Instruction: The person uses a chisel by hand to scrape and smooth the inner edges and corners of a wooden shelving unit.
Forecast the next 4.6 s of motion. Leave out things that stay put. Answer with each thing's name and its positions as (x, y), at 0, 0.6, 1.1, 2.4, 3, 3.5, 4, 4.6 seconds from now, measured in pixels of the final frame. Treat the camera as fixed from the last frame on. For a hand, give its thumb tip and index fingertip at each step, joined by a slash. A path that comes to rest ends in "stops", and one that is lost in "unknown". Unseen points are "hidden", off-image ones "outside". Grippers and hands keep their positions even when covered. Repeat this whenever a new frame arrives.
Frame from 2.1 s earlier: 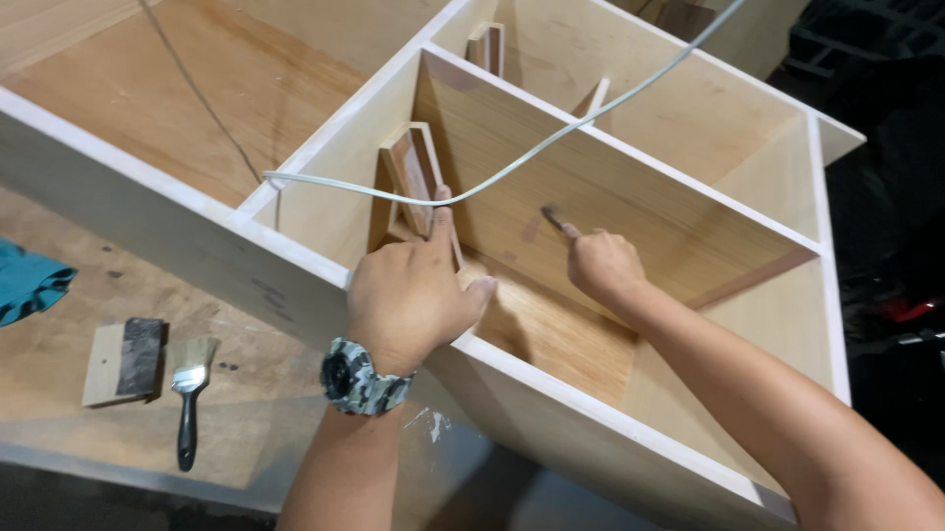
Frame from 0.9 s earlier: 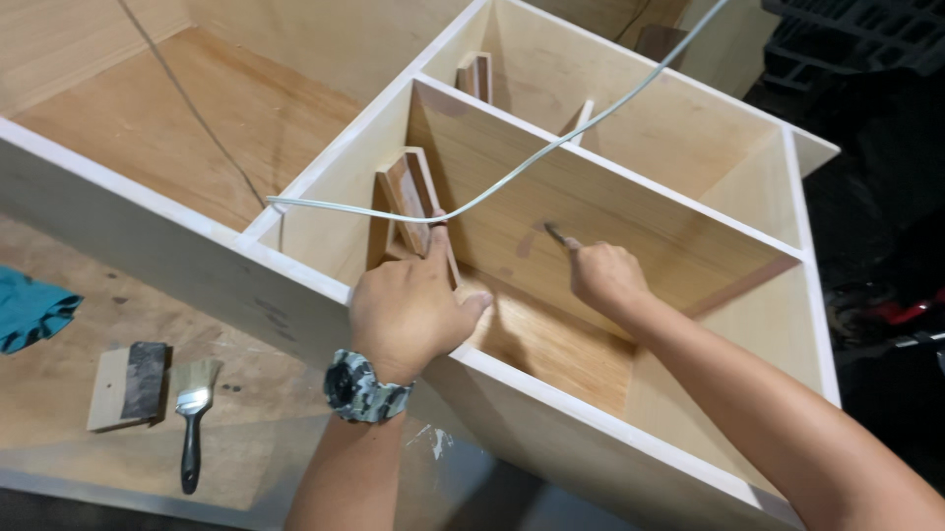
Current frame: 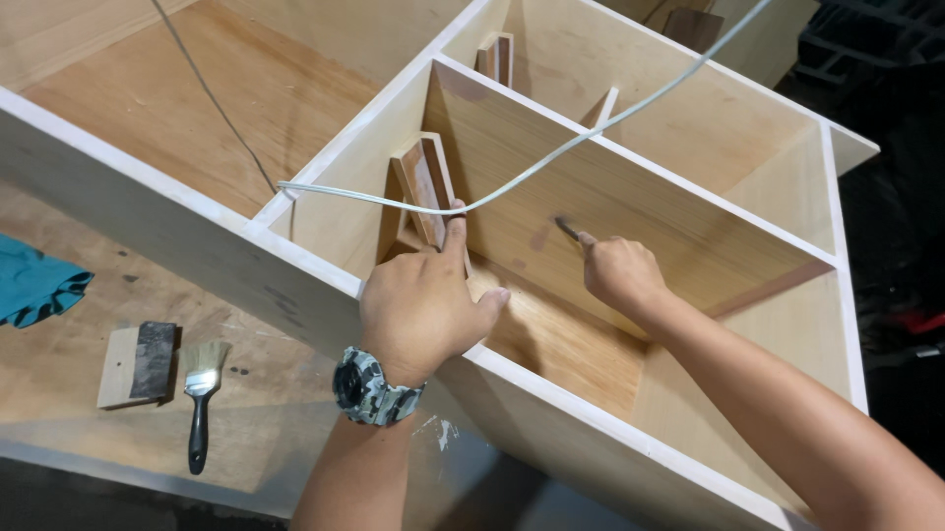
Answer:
chisel with green handle: (588, 242) (579, 248) (556, 259) (538, 274) (536, 276) (603, 245) (584, 248) (667, 328)
right hand: (593, 260)/(587, 251) (583, 263)/(584, 266) (564, 271)/(566, 276) (547, 285)/(545, 294) (532, 270)/(550, 294) (615, 262)/(600, 237) (596, 259)/(577, 239) (665, 340)/(657, 312)

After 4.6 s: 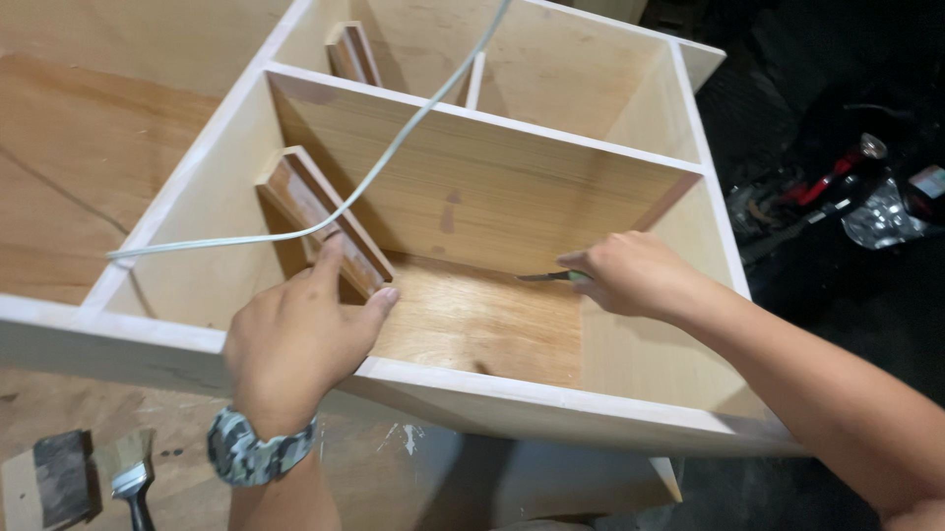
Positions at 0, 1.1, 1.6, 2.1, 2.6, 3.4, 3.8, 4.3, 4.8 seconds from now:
chisel with green handle: (573, 274) (663, 343) (656, 338) (766, 280) (655, 278) (630, 269) (637, 267) stops
left hand: (391, 294)/(336, 240) (588, 310)/(564, 309) (549, 353)/(534, 268) (557, 363)/(516, 381) (558, 375)/(518, 383) (564, 381)/(525, 358) (565, 382)/(529, 350) stops
right hand: (573, 286)/(562, 261) (674, 369)/(667, 327) (673, 363)/(663, 327) (772, 290)/(741, 288) (654, 294)/(648, 299) (629, 280)/(635, 282) (639, 280)/(638, 276) stops

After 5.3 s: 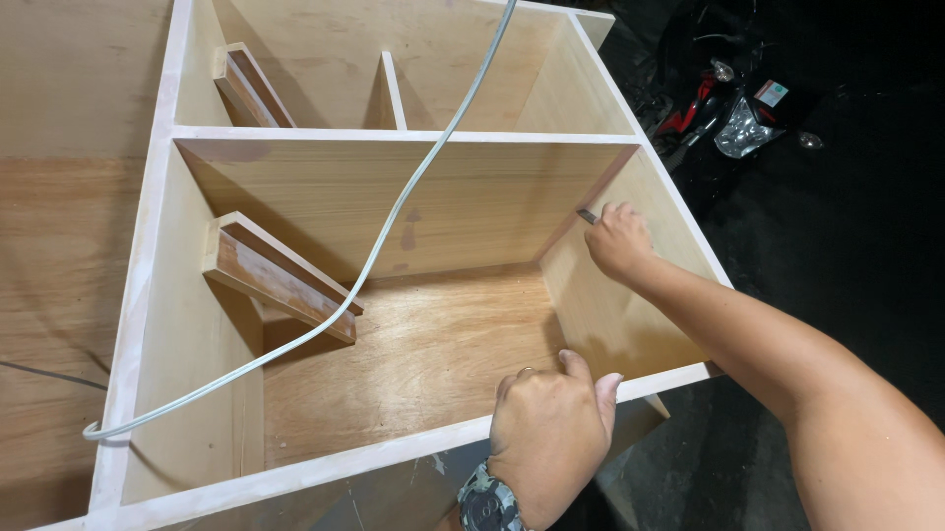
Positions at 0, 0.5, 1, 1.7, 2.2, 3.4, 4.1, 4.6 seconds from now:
chisel with green handle: (601, 226) (620, 214) (640, 194) (637, 218) (609, 219) (641, 203) (617, 216) (675, 170)
right hand: (611, 237)/(612, 244) (628, 216)/(628, 221) (655, 212)/(651, 207) (653, 231)/(645, 237) (616, 231)/(616, 242) (657, 214)/(649, 213) (628, 231)/(626, 236) (689, 188)/(684, 178)

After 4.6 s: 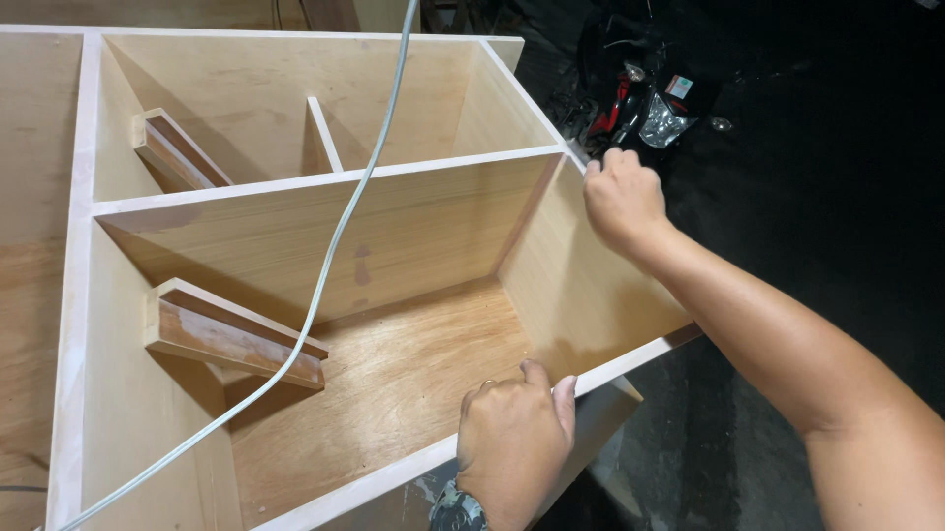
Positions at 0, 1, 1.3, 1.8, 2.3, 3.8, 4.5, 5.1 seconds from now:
chisel with green handle: (594, 168) (609, 181) (621, 303) (585, 417) (620, 452) (615, 401) (598, 417) (618, 410)
left hand: (568, 383)/(526, 366) (569, 380)/(527, 363) (571, 391)/(540, 352) (568, 386)/(535, 360) (545, 365)/(543, 394) (572, 402)/(546, 384) (390, 519)/(383, 449) (532, 462)/(541, 402)
right hand: (609, 183)/(603, 175) (625, 192)/(624, 199) (624, 318)/(620, 276) (603, 433)/(592, 405) (631, 466)/(620, 437) (628, 408)/(603, 373) (611, 421)/(582, 393) (631, 415)/(603, 387)

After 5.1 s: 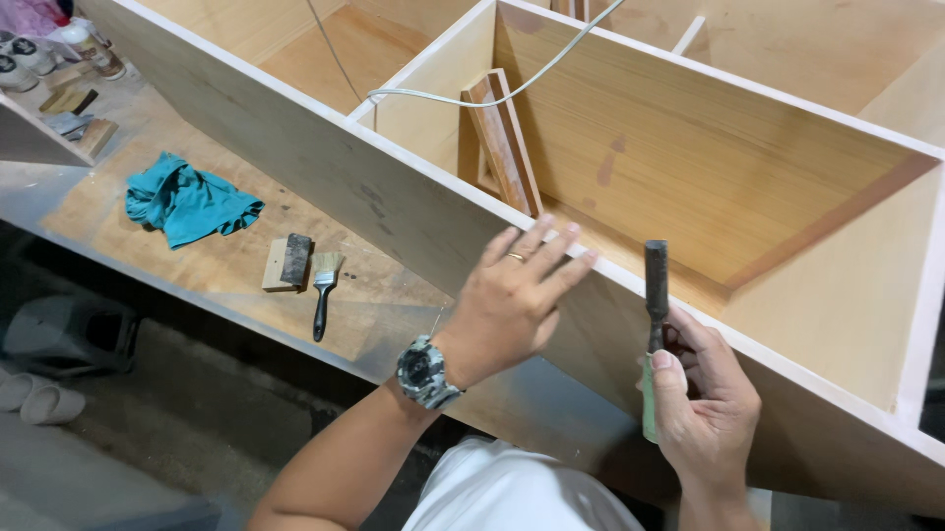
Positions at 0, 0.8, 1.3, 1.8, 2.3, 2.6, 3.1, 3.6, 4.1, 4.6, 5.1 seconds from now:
chisel with green handle: (656, 338) (692, 358) (628, 330) (492, 269) (372, 213) (382, 203) (397, 211) (502, 110) (456, 129) (458, 94) (450, 105)
left hand: (552, 300)/(595, 254) (578, 323)/(629, 277) (489, 259)/(530, 209) (379, 191)/(399, 139) (313, 148)/(338, 108) (351, 140)/(355, 140) (362, 129)/(399, 81) (388, 128)/(365, 145) (365, 89)/(388, 113) (316, 53)/(345, 63) (318, 52)/(348, 64)
right hand: (663, 352)/(663, 307) (677, 368)/(690, 328) (616, 341)/(625, 302) (482, 279)/(491, 246) (361, 220)/(378, 191) (371, 210)/(394, 180) (384, 213)/(411, 189) (499, 139)/(507, 123) (451, 134)/(437, 127) (433, 108)/(437, 110) (426, 119)/(425, 122)

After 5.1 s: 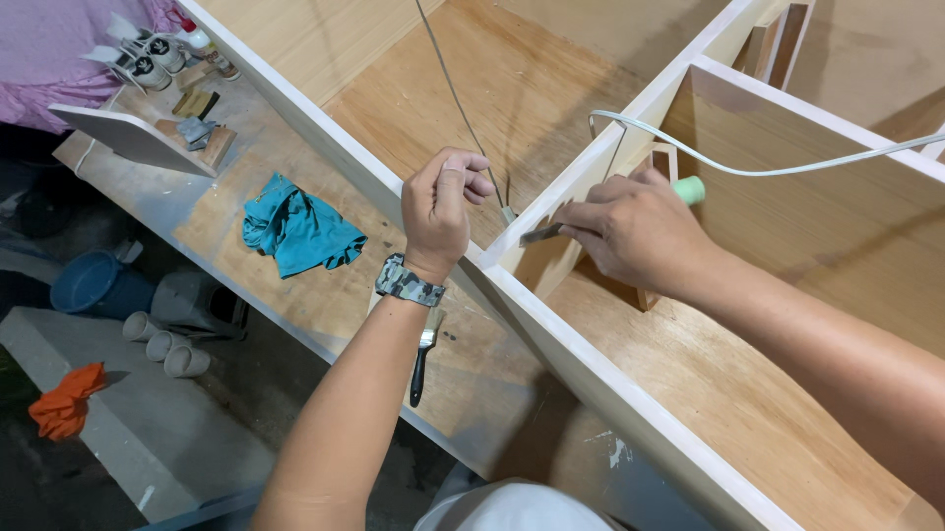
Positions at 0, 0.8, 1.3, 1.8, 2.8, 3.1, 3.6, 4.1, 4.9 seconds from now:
chisel with green handle: (605, 215) (620, 199) (628, 197) (618, 205) (611, 212) (620, 208) (586, 232) (629, 205) (627, 207)
right hand: (572, 231)/(567, 229) (578, 215)/(575, 212) (588, 209)/(587, 205) (576, 219)/(576, 216) (571, 225)/(568, 224) (578, 218)/(577, 220) (550, 251)/(548, 247) (588, 213)/(586, 216) (586, 219)/(586, 219)

